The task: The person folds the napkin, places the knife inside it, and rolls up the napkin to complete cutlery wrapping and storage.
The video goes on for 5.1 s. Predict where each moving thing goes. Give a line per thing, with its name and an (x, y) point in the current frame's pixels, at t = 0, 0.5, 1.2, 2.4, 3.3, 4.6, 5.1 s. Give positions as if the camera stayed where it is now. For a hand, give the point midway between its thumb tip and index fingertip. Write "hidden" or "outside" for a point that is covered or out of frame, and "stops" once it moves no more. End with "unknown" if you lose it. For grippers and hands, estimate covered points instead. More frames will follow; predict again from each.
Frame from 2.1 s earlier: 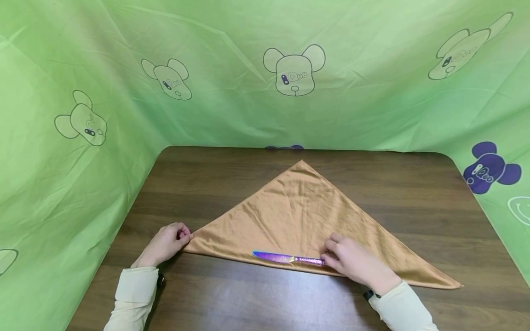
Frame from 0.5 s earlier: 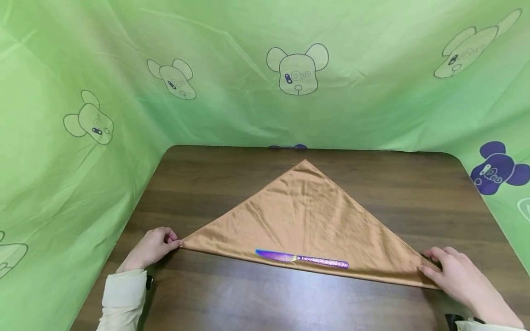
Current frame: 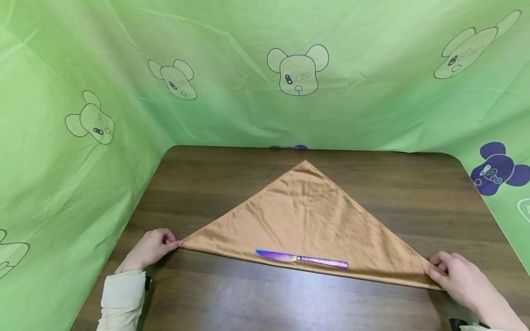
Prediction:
left hand: (180, 245) (180, 246) (183, 243) (187, 241) (192, 237) (209, 227) (221, 224)

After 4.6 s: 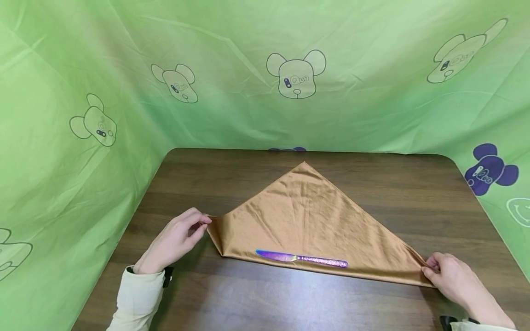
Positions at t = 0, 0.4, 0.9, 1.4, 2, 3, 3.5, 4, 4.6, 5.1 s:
left hand: (211, 227) (223, 224) (229, 224) (238, 225) (248, 223) (271, 228) (284, 235) (294, 244) (302, 251) (310, 258)

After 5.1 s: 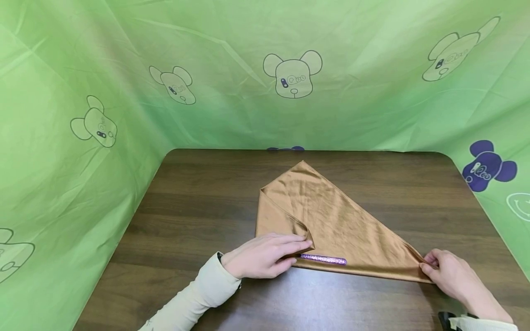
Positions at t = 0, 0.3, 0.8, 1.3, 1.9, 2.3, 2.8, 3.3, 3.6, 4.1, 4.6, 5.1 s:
left hand: (309, 255) (314, 259) (321, 268) (325, 274) (322, 275) (303, 271) (274, 263) (263, 261) (262, 259) (265, 257) (266, 259) (263, 262)
right hand: (433, 266) (433, 266) (432, 265) (432, 265) (432, 266) (432, 266) (433, 263) (435, 257) (432, 249) (426, 245) (411, 238) (399, 234)

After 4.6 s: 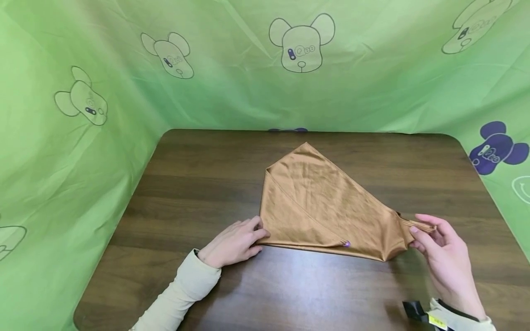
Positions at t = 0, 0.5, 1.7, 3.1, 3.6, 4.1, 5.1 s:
bronze satin napkin: (319, 207) (318, 206) (314, 205) (307, 203) stops
right hand: (421, 224) (407, 219) (384, 205) (336, 204) (322, 208) (304, 216) (281, 229)

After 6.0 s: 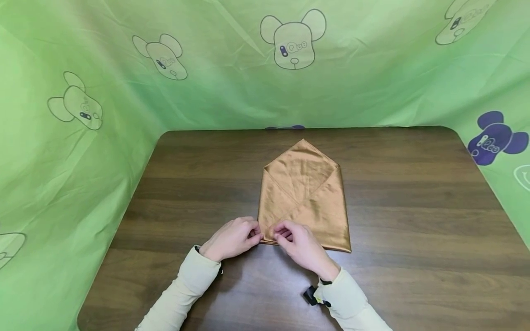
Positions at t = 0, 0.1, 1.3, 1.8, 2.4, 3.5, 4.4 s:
right hand: (280, 235) (283, 234) (334, 238) (339, 242) (342, 246) (351, 249) (352, 250)

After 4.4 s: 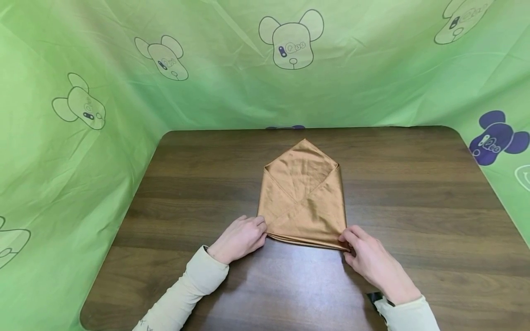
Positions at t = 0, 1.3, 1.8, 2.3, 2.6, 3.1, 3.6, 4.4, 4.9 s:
left hand: (268, 236) (267, 240) (267, 235) (267, 228) (269, 227) (270, 227) (271, 225) (269, 227) (267, 228)
right hand: (351, 249) (350, 238) (349, 237) (347, 235) (348, 235) (343, 241) (342, 241) (342, 240) (343, 237)

